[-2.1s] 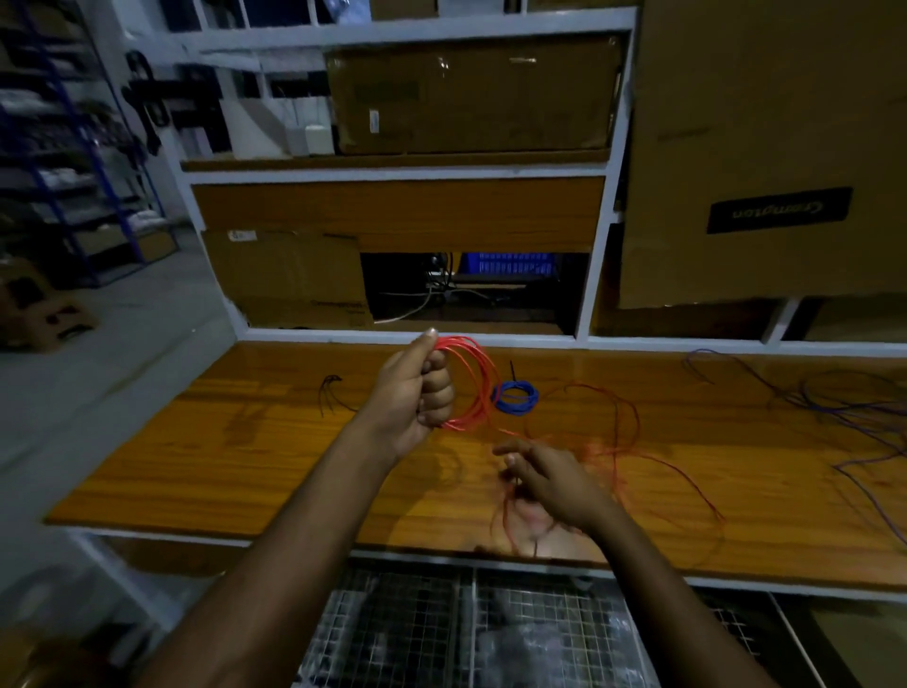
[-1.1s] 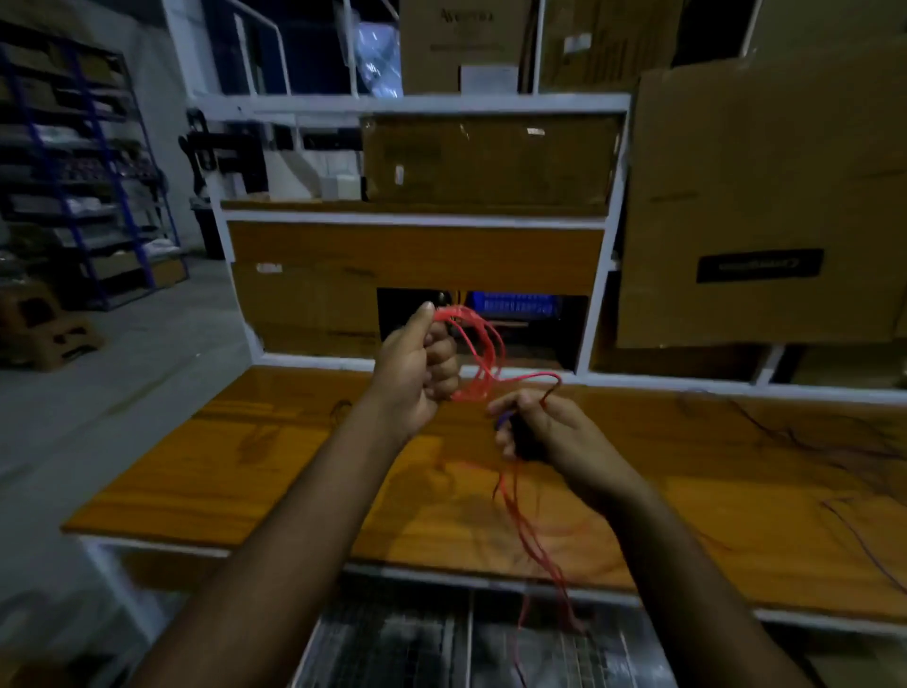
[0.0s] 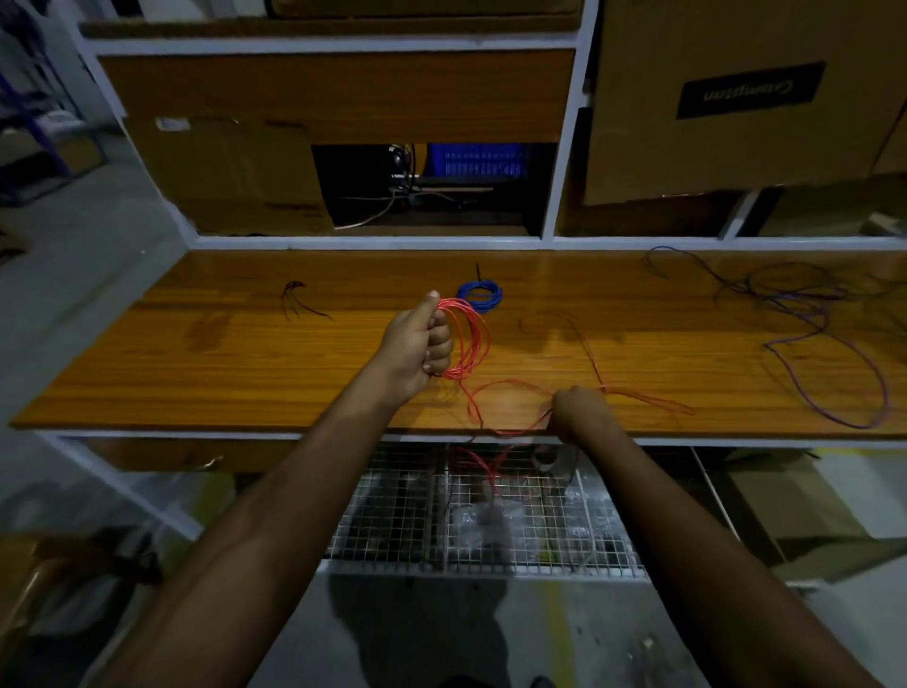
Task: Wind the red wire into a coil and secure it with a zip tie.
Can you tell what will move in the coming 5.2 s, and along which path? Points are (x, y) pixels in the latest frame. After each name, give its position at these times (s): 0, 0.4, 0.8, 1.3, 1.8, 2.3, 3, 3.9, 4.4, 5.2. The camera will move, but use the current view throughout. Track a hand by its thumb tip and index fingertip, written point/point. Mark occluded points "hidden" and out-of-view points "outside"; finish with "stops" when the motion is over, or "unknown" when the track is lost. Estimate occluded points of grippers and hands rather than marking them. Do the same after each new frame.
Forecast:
red wire: (465, 339) (474, 348) (467, 324) (454, 288) (435, 257) (435, 223) (387, 141) (360, 166) (383, 157) (351, 175)
left hand: (433, 296)/(434, 323) (443, 305)/(439, 334) (432, 283)/(429, 311) (415, 242)/(415, 273) (379, 214)/(388, 244) (377, 186)/(392, 215) (315, 96)/(326, 130) (287, 129)/(304, 155) (313, 116)/(328, 146) (279, 134)/(296, 163)
right hand: (556, 421)/(562, 415) (554, 418)/(562, 388) (477, 378)/(455, 399) (533, 294)/(526, 296) (474, 341)/(469, 367) (478, 265)/(480, 253) (492, 392)/(486, 406) (521, 325)/(517, 329) (444, 395)/(428, 352) (480, 345)/(504, 343)

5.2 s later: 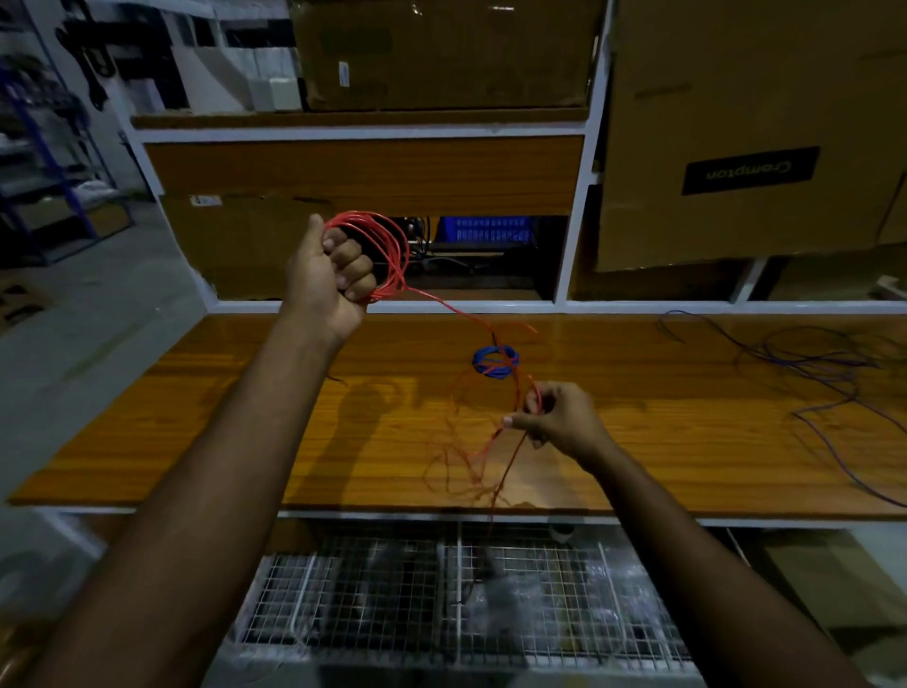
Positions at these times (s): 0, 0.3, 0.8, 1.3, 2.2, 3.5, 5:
red wire: (383, 257) (385, 261) (393, 264) (333, 277) (391, 284) (412, 292) (355, 382)
left hand: (317, 221)/(333, 249) (320, 227)/(338, 255) (331, 226)/(345, 256) (272, 250)/(286, 273) (338, 244)/(351, 275) (357, 251)/(372, 280) (306, 353)/(322, 371)
right hand: (507, 421)/(532, 418) (546, 391)/(545, 387) (576, 368)/(572, 374) (618, 341)/(605, 339) (558, 346)/(548, 344) (466, 475)/(468, 443) (611, 465)/(554, 469)

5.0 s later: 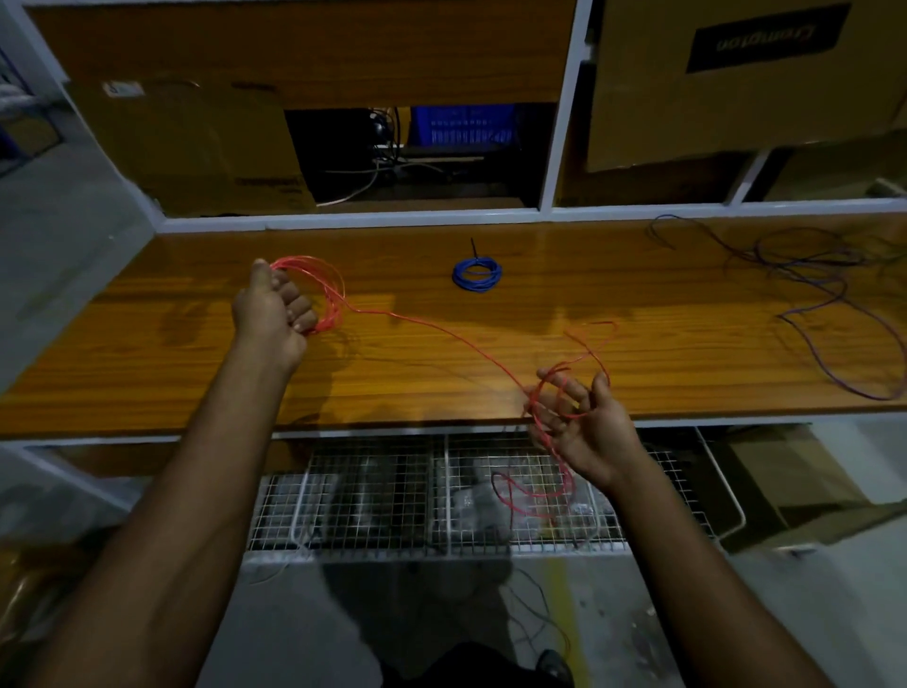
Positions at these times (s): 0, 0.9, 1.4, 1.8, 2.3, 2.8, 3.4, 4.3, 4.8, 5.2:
red wire: (319, 294) (283, 253) (376, 296) (411, 320) (348, 341) (284, 349) (351, 324) (305, 231) (377, 266) (516, 317)
left hand: (260, 264)/(280, 282) (214, 232)/(236, 249) (318, 263)/(344, 287) (371, 281)/(386, 314) (300, 309)/(316, 338) (221, 325)/(240, 351) (296, 290)/(317, 323) (242, 187)/(268, 222) (338, 220)/(363, 259) (494, 274)/(526, 299)
right hand: (596, 371)/(538, 378) (648, 412)/(641, 402) (599, 375)/(586, 356) (590, 364)/(562, 362) (610, 372)/(599, 374) (623, 380)/(620, 380) (542, 359)/(540, 326) (715, 165)/(571, 231) (706, 71)/(529, 186) (698, 63)/(526, 139)

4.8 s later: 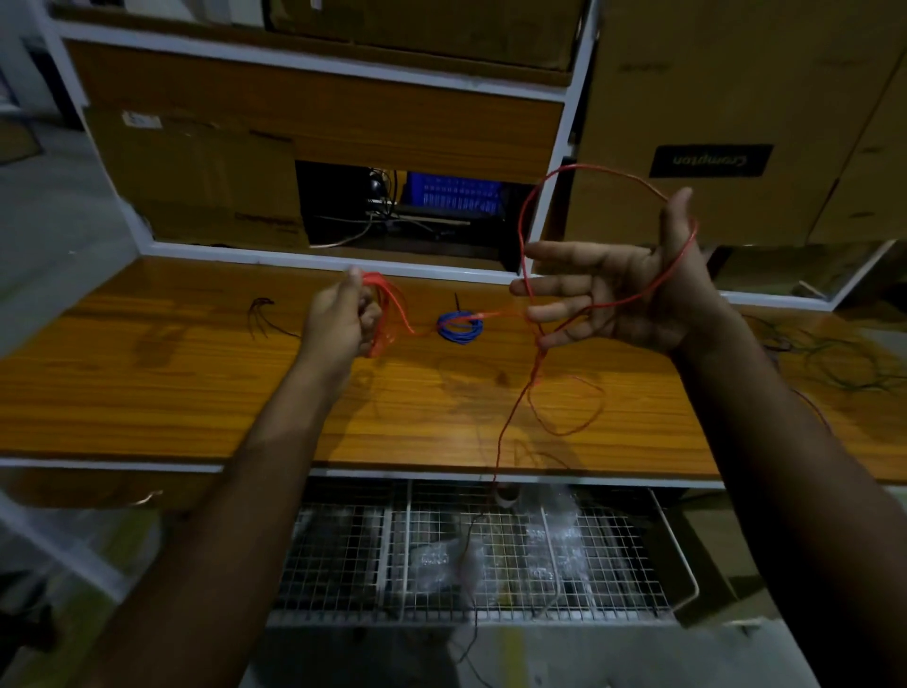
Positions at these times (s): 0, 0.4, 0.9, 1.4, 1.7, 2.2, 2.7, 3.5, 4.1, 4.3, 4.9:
red wire: (385, 309) (505, 368) (518, 361) (544, 373) (526, 366) (487, 325) (474, 331) (466, 338) (454, 384) (446, 385) (410, 383)
left hand: (354, 265)/(373, 302) (487, 328)/(513, 353) (500, 335)/(529, 363) (523, 349)/(550, 370) (514, 339)/(528, 370) (470, 305)/(485, 336) (452, 293)/(463, 316) (449, 317)/(468, 335) (442, 357)/(445, 389) (431, 353)/(435, 381) (389, 345)/(391, 376)
right hand: (673, 187)/(526, 256) (665, 179)/(526, 217) (683, 182)/(555, 215) (706, 151)/(572, 174) (669, 152)/(577, 208) (605, 265)/(583, 271) (650, 294)/(589, 293) (523, 387)/(516, 375) (608, 403)/(594, 382) (613, 382)/(600, 373) (654, 412)/(632, 405)

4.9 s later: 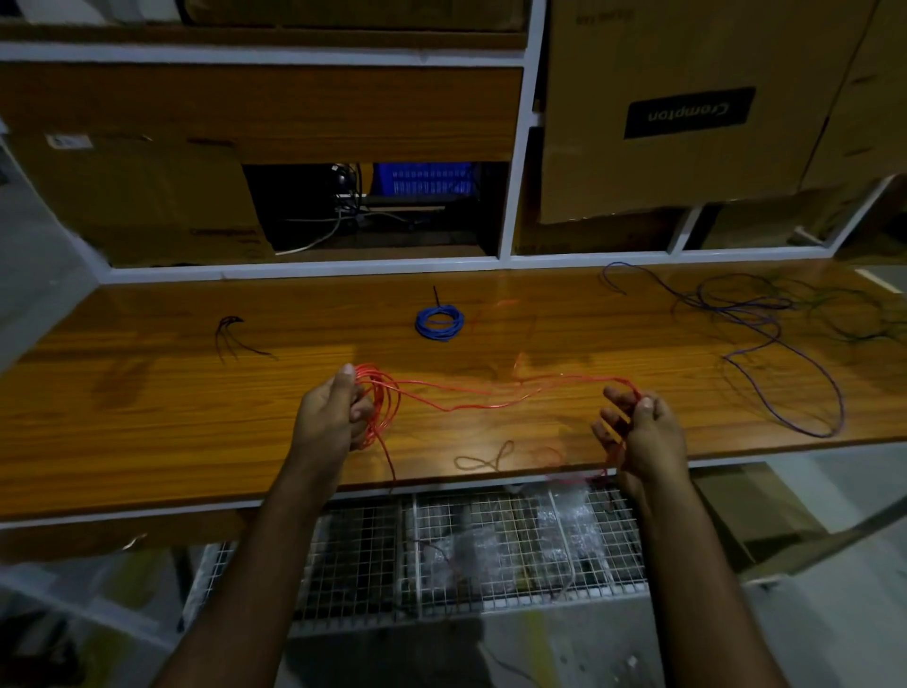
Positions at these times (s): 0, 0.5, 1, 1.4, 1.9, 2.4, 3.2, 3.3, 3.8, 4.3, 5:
red wire: (378, 401) (379, 410) (380, 405) (379, 399) (364, 386) (321, 359) (321, 328) (347, 321) (384, 282) (434, 328) (412, 323)
left hand: (349, 364)/(353, 399) (349, 371)/(353, 407) (347, 361)/(353, 393) (353, 360)/(372, 404) (345, 348)/(379, 382) (280, 320)/(284, 356) (265, 285)/(278, 332) (297, 277)/(308, 322) (313, 229)/(329, 271) (378, 277)/(389, 317) (354, 277)/(370, 311)
right hand: (647, 400)/(623, 395) (583, 401)/(588, 393) (475, 435)/(470, 444) (468, 432)/(461, 444) (531, 396)/(516, 402) (567, 357)/(553, 364) (477, 411)/(465, 401) (423, 419)/(419, 393) (466, 429)/(458, 423) (469, 384)/(469, 409) (491, 325)/(484, 317)

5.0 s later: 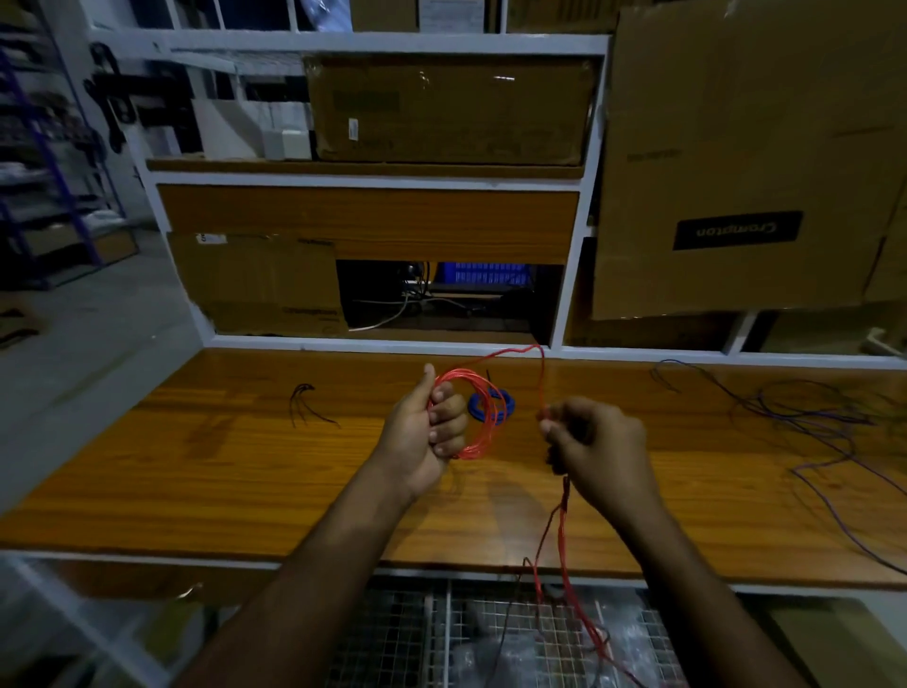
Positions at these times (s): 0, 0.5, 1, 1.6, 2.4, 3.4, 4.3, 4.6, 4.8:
red wire: (473, 413) (472, 397) (484, 429) (487, 437) (491, 434) (463, 422) (474, 436) (443, 407) (420, 404)
left hand: (428, 368)/(439, 399) (423, 356)/(434, 383) (470, 373)/(494, 405) (485, 383)/(478, 418) (487, 385)/(481, 426) (475, 392)/(460, 430) (467, 378)/(437, 415) (434, 355)/(411, 388) (417, 356)/(403, 394)
right hand: (544, 420)/(539, 413) (509, 498)/(492, 507) (490, 433)/(475, 409) (508, 424)/(528, 395) (524, 436)/(515, 437) (586, 413)/(572, 411) (564, 391)/(549, 380) (544, 413)/(524, 411) (553, 413)/(538, 419)

